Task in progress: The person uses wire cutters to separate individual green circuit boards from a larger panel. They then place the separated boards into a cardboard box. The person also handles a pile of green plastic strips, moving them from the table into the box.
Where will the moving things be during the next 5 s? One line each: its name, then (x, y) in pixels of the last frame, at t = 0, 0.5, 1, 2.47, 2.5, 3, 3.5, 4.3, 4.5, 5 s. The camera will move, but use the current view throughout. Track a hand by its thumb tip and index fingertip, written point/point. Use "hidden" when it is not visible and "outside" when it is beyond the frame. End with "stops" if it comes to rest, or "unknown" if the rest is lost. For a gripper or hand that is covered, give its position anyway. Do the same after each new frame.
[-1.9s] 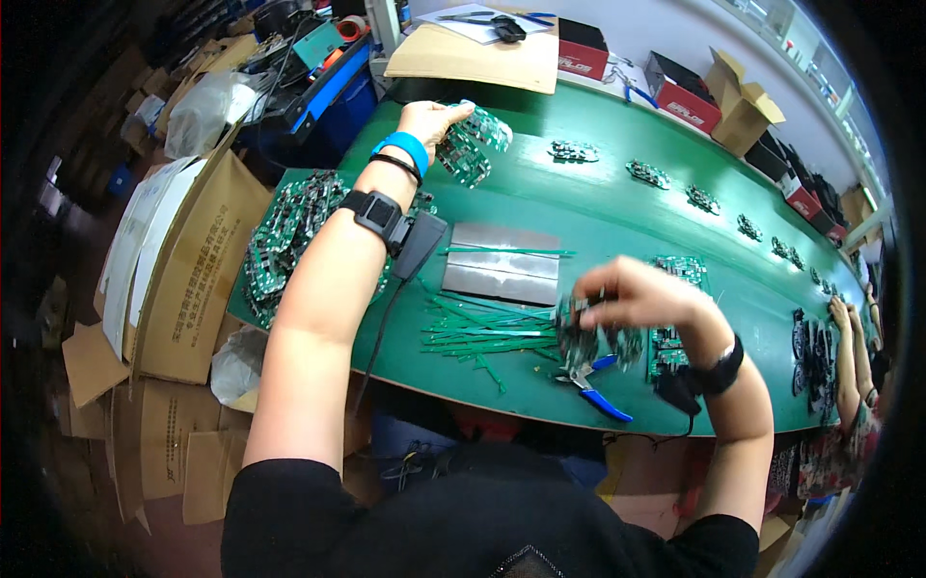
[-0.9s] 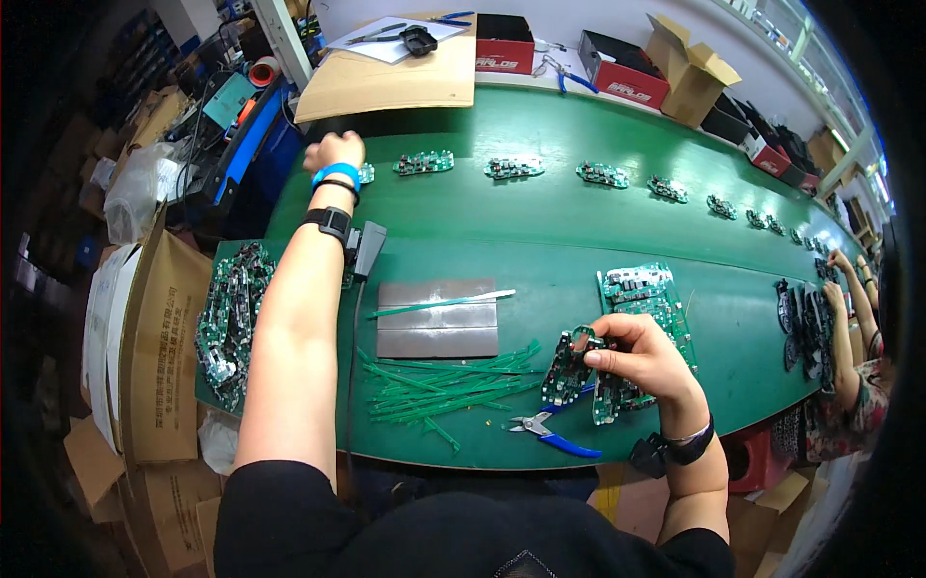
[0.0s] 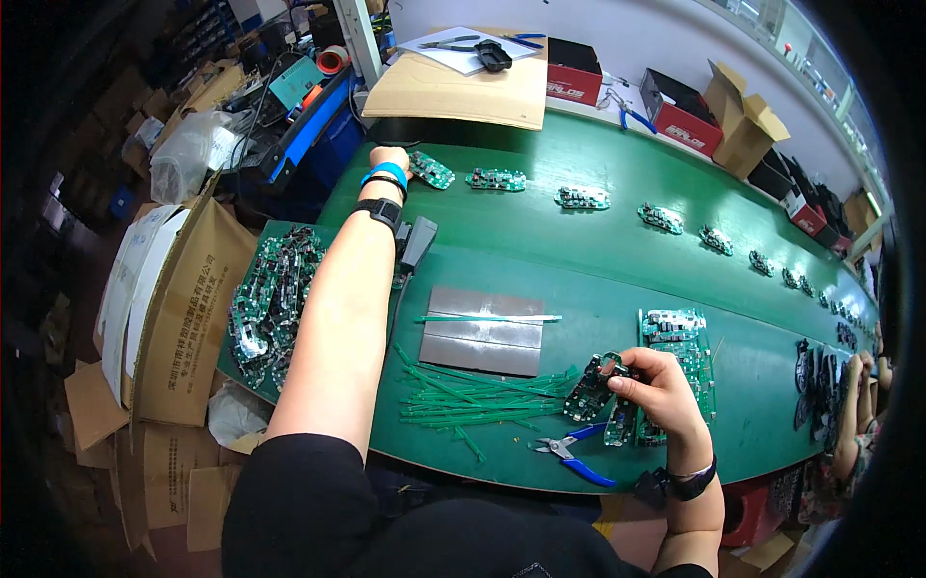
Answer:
blue-handled wire cutters: (570, 452) (570, 452) (570, 452) (570, 452) (570, 452) (570, 452) (570, 452) (576, 435) (616, 418) (517, 386)
green four-board circuit panel: (676, 350) (676, 350) (676, 350) (676, 350) (676, 350) (670, 364) (698, 354) (442, 384) (453, 393) (453, 423)
pair of small green circuit boards: (611, 399) (599, 395) (555, 360) (284, 252) (283, 250) (273, 258) hidden hidden hidden hidden
thin green plastic strip: (489, 318) (489, 318) (489, 318) (509, 375) (507, 375) hidden hidden hidden hidden hidden
left hand: (403, 153)/(404, 148) (423, 131)/(418, 133) (558, 386)/(558, 310) (267, 243)/(258, 249) (262, 242)/(258, 249) (254, 254)/(242, 242) (406, 359)/(406, 328) (385, 354)/(445, 345) (398, 361)/(462, 354) (412, 400)/(450, 374)
right hand: (608, 383)/(606, 374) (603, 381)/(602, 372) (572, 377)/(600, 299) (574, 392)/(566, 385) (571, 390)/(563, 382) (654, 402)/(700, 362) (692, 416)/(716, 362) (580, 469)/(596, 416) (610, 449)/(618, 408) (539, 422)/(533, 369)

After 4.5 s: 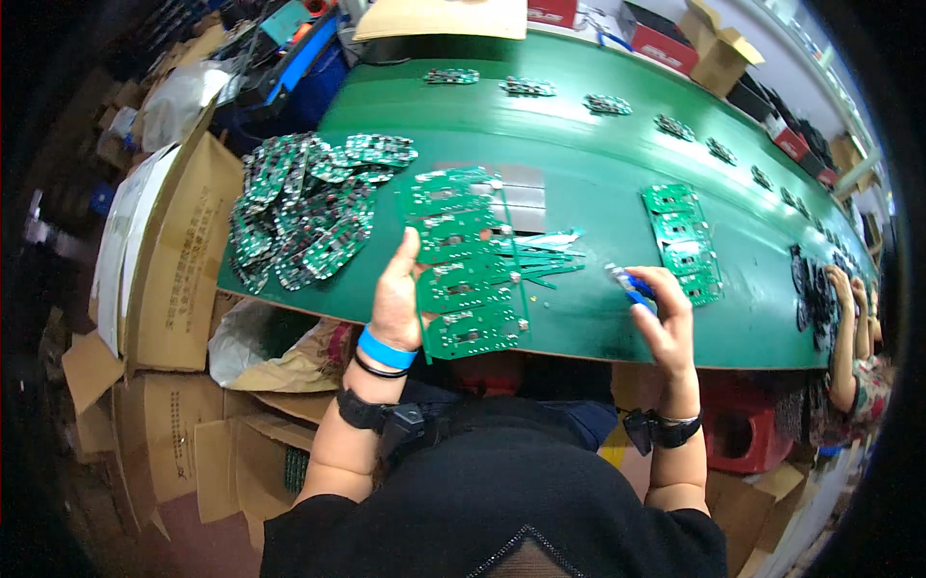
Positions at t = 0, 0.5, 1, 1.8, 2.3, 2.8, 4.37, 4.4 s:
blue-handled wire cutters: (631, 285) (532, 239) (532, 243) (538, 248) (558, 252) (538, 268) (514, 269) (514, 269)
green four-board circuit panel: (466, 262) (468, 286) (470, 286) (478, 291) (446, 294) (447, 285) (460, 271) (460, 271)
left hand: (410, 224)/(473, 215) (428, 253)/(463, 230) (436, 262)/(469, 238) (442, 264)/(473, 249) (391, 253)/(456, 238) (394, 247)/(455, 229) (413, 236)/(456, 221) (412, 236)/(454, 220)
right hand: (630, 314)/(632, 270) (559, 277)/(548, 208) (564, 279)/(549, 208) (574, 279)/(554, 215) (574, 286)/(571, 231) (562, 297)/(558, 240) (548, 298)/(530, 242) (547, 297)/(530, 243)

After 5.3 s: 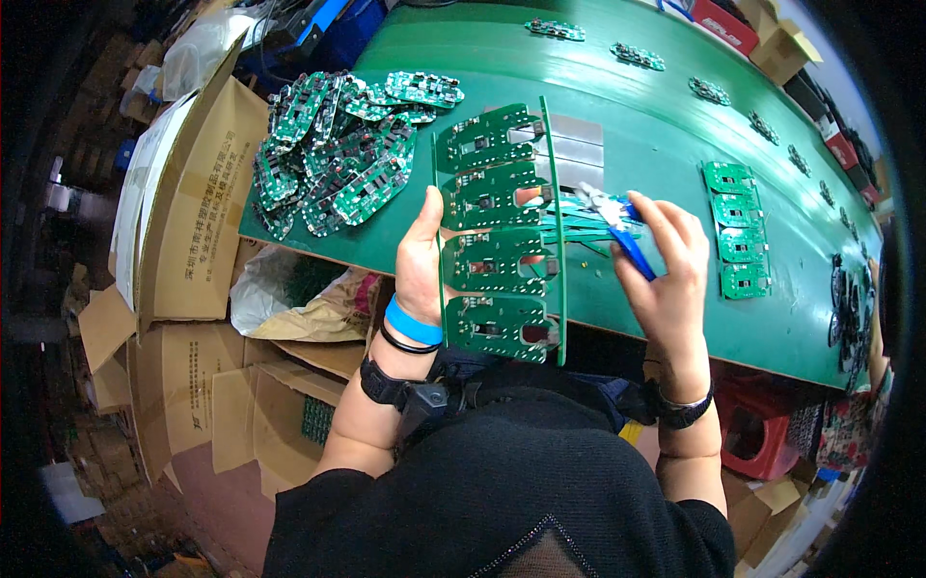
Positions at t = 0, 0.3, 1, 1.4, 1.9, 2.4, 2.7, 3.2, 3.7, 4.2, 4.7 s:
blue-handled wire cutters: (615, 217) (575, 259) (565, 256) (566, 254) (564, 256) (557, 257) (555, 255) (592, 223) (621, 241) (552, 281) (547, 277)
green four-board circuit panel: (498, 231) (506, 212) (504, 207) (508, 211) (507, 210) (499, 209) (493, 206) (484, 231) (496, 197) (486, 181) (478, 176)
left hand: (429, 186)/(510, 173) (440, 162)/(499, 152) (448, 158)/(496, 152) (454, 152)/(504, 146) (451, 155)/(502, 151) (443, 154)/(494, 149) (434, 155)/(480, 146) (430, 180)/(505, 172) (426, 147)/(495, 145) (426, 128)/(478, 123) (418, 125)/(468, 117)
right hand: (622, 254)/(637, 196) (604, 298)/(598, 224) (596, 298)/(582, 224) (601, 287)/(581, 219) (602, 291)/(580, 218) (594, 291)/(575, 222) (582, 288)/(571, 224) (601, 254)/(609, 201) (630, 274)/(638, 209) (589, 323)/(570, 240) (588, 312)/(564, 239)

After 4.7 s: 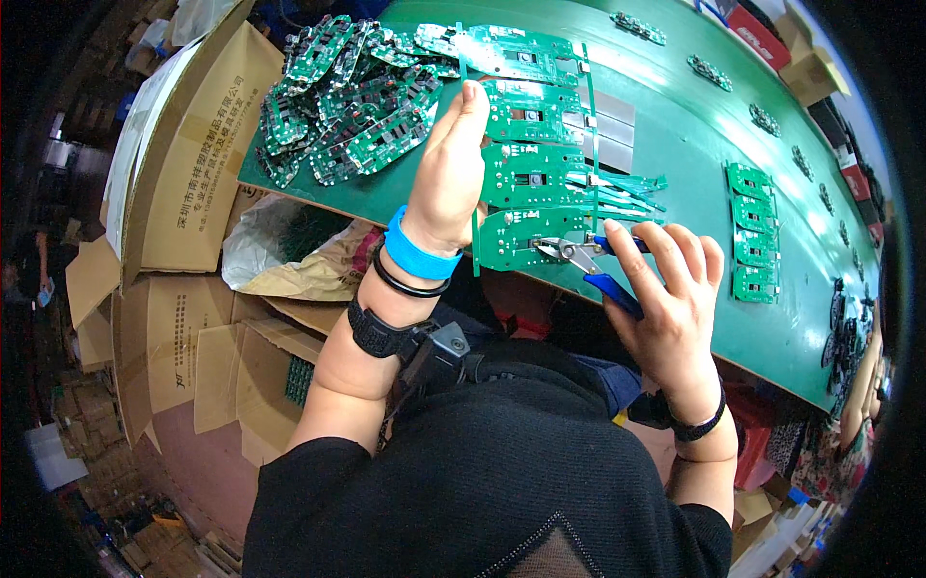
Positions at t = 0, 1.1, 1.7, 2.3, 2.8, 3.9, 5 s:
blue-handled wire cutters: (586, 259) (643, 230) (663, 251) stops
green four-board circuit panel: (532, 147) (530, 198) (587, 240) (599, 63) (595, 91) (571, 76) (568, 77)
left hand: (475, 84)/(528, 83) (491, 145)/(557, 140) (539, 157)/(612, 181) (601, 56)/(592, 36) (592, 83)/(593, 69) (589, 35)/(565, 49) (553, 56)/(557, 50)
right hand: (622, 300)/(615, 227) (642, 266)/(669, 214) (641, 234)/(642, 213) (611, 207)/(610, 200) (665, 111)/(662, 73) (658, 174)/(661, 164) (604, 68)/(607, 62)

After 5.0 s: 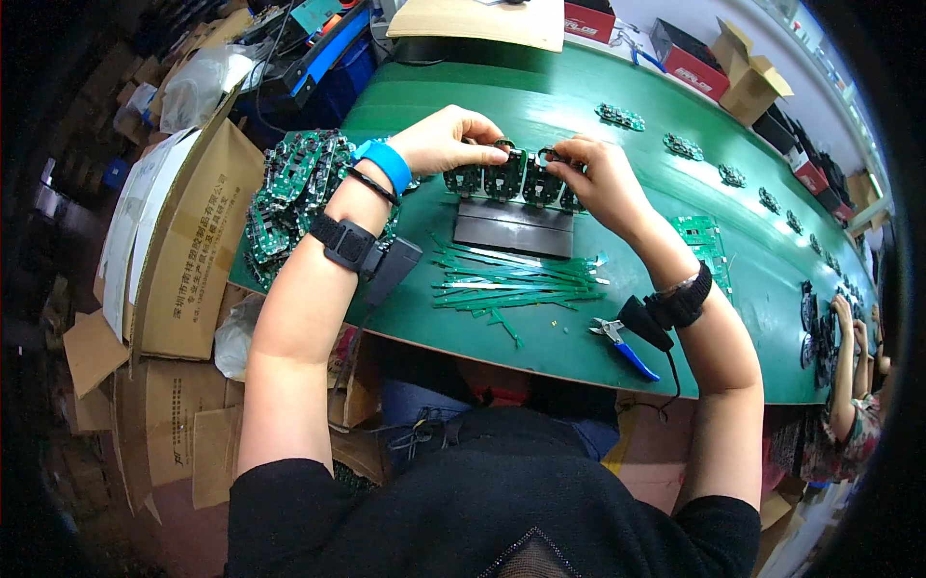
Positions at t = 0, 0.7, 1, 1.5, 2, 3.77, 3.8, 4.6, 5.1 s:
small green circuit board: hidden (496, 151) (489, 135) (493, 137) (520, 158) (586, 77) (586, 81) (603, 101) (603, 101)
small green circuit board: hidden (461, 161) (450, 153) (451, 162) (473, 220) (563, 99) (565, 102) (517, 91) (530, 87)
small green circuit board: hidden (597, 148) (616, 206) (628, 219) (600, 200) (597, 187) (597, 187) (597, 187) (605, 164)
small green circuit board: hidden (625, 165) (663, 216) (681, 245) (629, 209) (636, 300) (637, 303) (664, 302) (680, 287)
left hand: (502, 161)/(507, 152) (501, 122)/(494, 127) (488, 108)/(484, 107) (484, 104)/(483, 105) (473, 158)/(475, 158) (555, 67)/(552, 74) (557, 72)/(553, 78) (502, 64)/(479, 62) (581, 184)/(594, 150)
right hand: (551, 165)/(553, 156) (600, 120)/(589, 119) (615, 175)/(593, 150) (631, 197)/(614, 182) (586, 169)/(578, 154) (603, 236)/(603, 231) (605, 241)/(604, 236) (635, 244)/(633, 242) (659, 237)/(658, 236)

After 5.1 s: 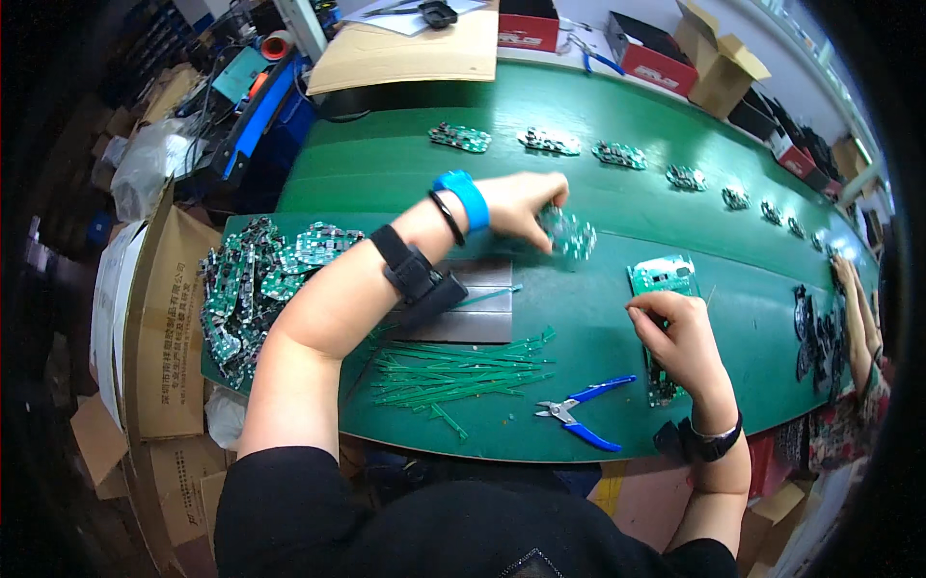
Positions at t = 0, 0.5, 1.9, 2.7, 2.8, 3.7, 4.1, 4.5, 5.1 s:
blue-handled wire cutters: (573, 412) (573, 412) (573, 412) (573, 412) (573, 412) (562, 378) (499, 369) stops
green four-board circuit panel: (666, 296) (666, 296) (667, 324) (667, 304) (593, 316) (436, 380) (443, 390) (445, 397) (444, 402)
small green circuit board: (567, 233) (384, 135) (391, 152) stops
small green circuit board: (661, 376) (659, 361) (331, 147) (312, 177) stops
left hand: (544, 250)/(557, 205) (374, 153)/(370, 122) (319, 141)/(316, 151) (555, 374)/(566, 348) (573, 387)/(570, 313) (374, 370)/(441, 367) (387, 386)/(436, 365) (394, 401)/(425, 361) (394, 403)/(427, 367)
right hand: (637, 313)/(637, 309) (642, 296)/(641, 294) (693, 365)/(708, 333) (649, 377)/(702, 302) (585, 404)/(646, 307) (573, 410)/(575, 361) (526, 400)/(505, 348) (530, 401)/(504, 352) (535, 401)/(507, 354)

